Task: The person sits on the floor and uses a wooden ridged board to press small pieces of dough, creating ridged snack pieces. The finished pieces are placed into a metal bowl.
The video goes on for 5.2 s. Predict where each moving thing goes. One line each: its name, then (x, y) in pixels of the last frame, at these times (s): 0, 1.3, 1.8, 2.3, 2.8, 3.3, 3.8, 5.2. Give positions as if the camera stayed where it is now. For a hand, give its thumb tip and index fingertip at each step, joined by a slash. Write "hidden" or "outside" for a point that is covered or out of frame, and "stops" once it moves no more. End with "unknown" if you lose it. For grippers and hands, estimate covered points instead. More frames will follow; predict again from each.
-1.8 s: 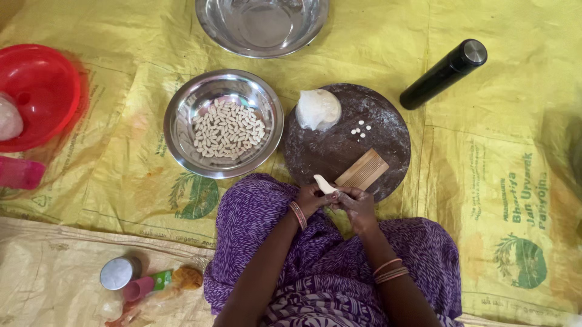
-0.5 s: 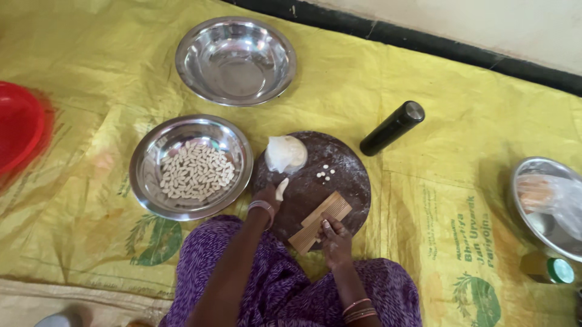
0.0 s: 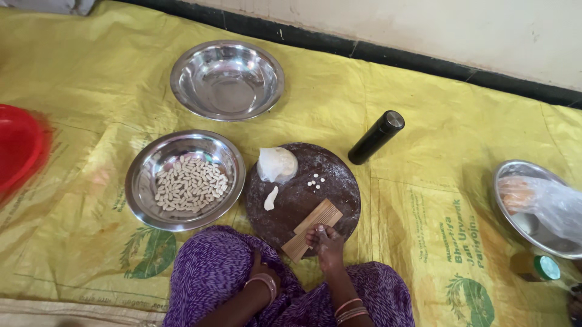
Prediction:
small dough ball: (321, 229) (327, 222) (321, 222) (328, 225) (321, 224) (313, 223) (312, 226) (321, 189)
left hand: (277, 289)/(273, 280) (278, 296)/(273, 290) (279, 297)/(273, 293) (285, 259)/(285, 259) (290, 238)/(288, 236) (286, 231)/(286, 231) (286, 237)/(285, 236) (276, 215)/(276, 209)
right hand: (319, 225)/(314, 226) (328, 220)/(326, 215) (326, 223)/(324, 217) (331, 227)/(329, 221) (326, 227)/(323, 224) (318, 227)/(315, 220) (317, 223)/(309, 225) (337, 191)/(337, 188)

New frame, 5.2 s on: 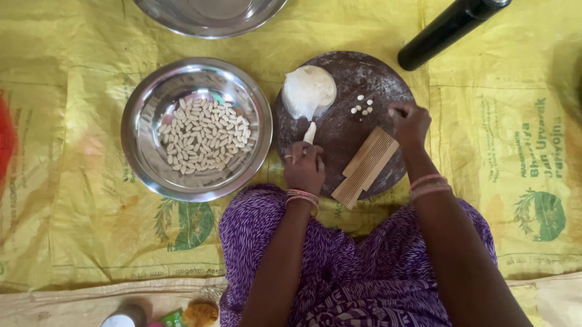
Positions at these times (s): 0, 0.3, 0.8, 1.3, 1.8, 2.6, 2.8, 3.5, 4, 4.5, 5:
strip of white dough: (310, 134) (312, 132) (333, 180) (333, 184) (336, 182) (333, 179) (327, 171) (328, 170) (329, 170) (341, 181) (335, 181)
small dough ball: hidden hidden hidden hidden hidden hidden (358, 178) (365, 172) (369, 168) (351, 176) (345, 182)
left hand: (321, 158)/(320, 151) (316, 150)/(315, 142) (330, 185)/(334, 174) (338, 192)/(337, 183) (342, 191)/(344, 176) (339, 183)/(338, 176) (336, 176)/(334, 171) (335, 173)/(334, 163) (334, 178)/(337, 161) (340, 182)/(338, 176) (337, 183)/(336, 176)
right hand: (392, 112)/(391, 108) (375, 168)/(373, 166) (346, 184)/(345, 177) (343, 189)/(342, 182) (348, 181)/(344, 179) (345, 181)/(340, 180) (360, 173)/(351, 176) (366, 171)/(361, 164) (367, 168)/(359, 173) (351, 177)/(349, 173) (346, 189)/(344, 177)

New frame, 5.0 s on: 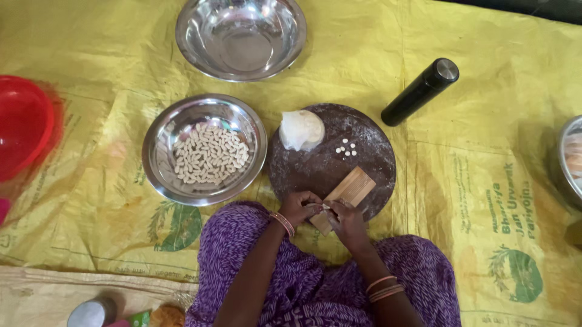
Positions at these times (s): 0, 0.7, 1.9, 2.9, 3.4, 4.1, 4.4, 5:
small dough ball: (326, 207) (356, 194) (348, 198) (350, 194) (357, 194) (363, 192) (356, 199) (358, 195)
left hand: (321, 208)/(321, 203) (322, 205)/(320, 202) (323, 204)/(322, 202) (324, 206)/(324, 202) (325, 204)/(323, 201) (326, 201)/(323, 198) (321, 196)/(321, 193) (318, 194)/(320, 188)
right hand: (327, 213)/(326, 202) (359, 195)/(357, 188) (353, 197)/(348, 193) (350, 192)/(349, 188) (361, 190)/(356, 192) (362, 188)/(359, 192) (359, 195)/(358, 189) (357, 195)/(357, 190)

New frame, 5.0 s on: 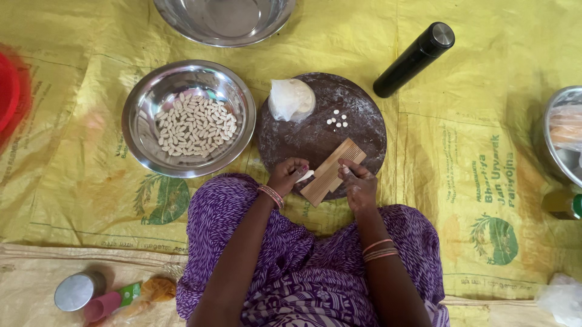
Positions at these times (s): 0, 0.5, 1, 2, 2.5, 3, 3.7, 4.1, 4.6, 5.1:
strip of white dough: (306, 176) (305, 177) (305, 172) (305, 165) (305, 177) (308, 172) (298, 168) stops
small dough ball: (346, 170) (350, 169) (345, 150) (335, 116) stops
small dough ball: hidden hidden hidden hidden hidden hidden (336, 164) (348, 169) stops
right hand: (344, 171)/(344, 166) (350, 167)/(348, 164) (351, 149)/(352, 144) (326, 167)/(328, 160) (310, 180)/(312, 167) (311, 178)/(312, 170) (339, 167)/(336, 169) (353, 170)/(348, 163) stops

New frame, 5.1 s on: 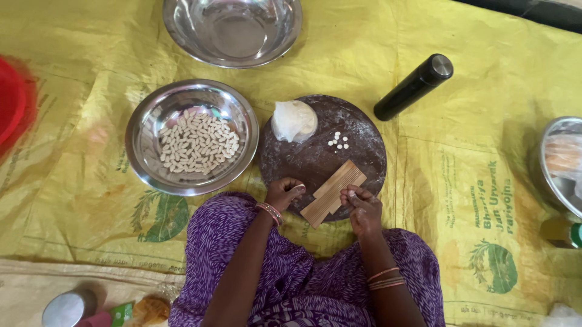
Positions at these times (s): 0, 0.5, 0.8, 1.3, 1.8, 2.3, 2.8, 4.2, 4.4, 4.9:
small dough ball: (351, 193) (342, 193) (346, 189) (343, 191) (345, 191) (341, 190) (340, 190) (339, 189) (339, 189) (331, 151)
right hand: (351, 190)/(348, 187) (348, 191)/(343, 187) (348, 189)/(342, 188) (347, 191)/(344, 189) (346, 191)/(345, 188) (344, 190)/(341, 187) (343, 191)/(340, 186) (341, 192)/(340, 185) (340, 192)/(340, 187) (356, 161)/(358, 159)

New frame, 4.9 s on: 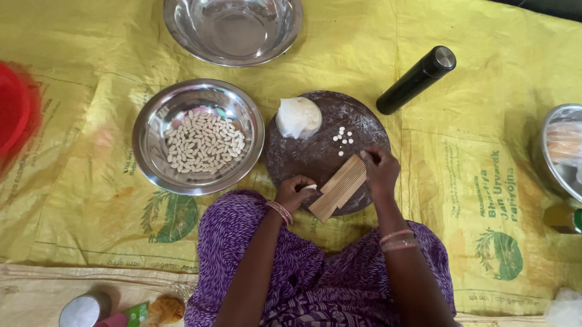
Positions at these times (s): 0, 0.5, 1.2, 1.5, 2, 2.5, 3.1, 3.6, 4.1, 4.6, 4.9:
strip of white dough: (310, 187) (314, 194) (313, 198) (312, 199) (313, 194) (302, 187) (297, 186) stops
small dough ball: hidden hidden hidden hidden (323, 198) (338, 186) (338, 190) (339, 192) (342, 189) stops
left hand: (313, 191)/(313, 186) (316, 196)/(314, 189) (315, 195)/(314, 191) (315, 194)/(315, 189) (317, 196)/(317, 192) (313, 188)/(311, 185) (309, 188)/(306, 184) (306, 187)/(302, 183) stops
right hand: (362, 156)/(364, 154) (319, 201)/(318, 190) (322, 197)/(319, 192) (321, 203)/(321, 192) (319, 201)/(324, 197) (338, 188)/(336, 187) (343, 189)/(338, 185) (338, 187)/(335, 186) (341, 187)/(340, 186) stops

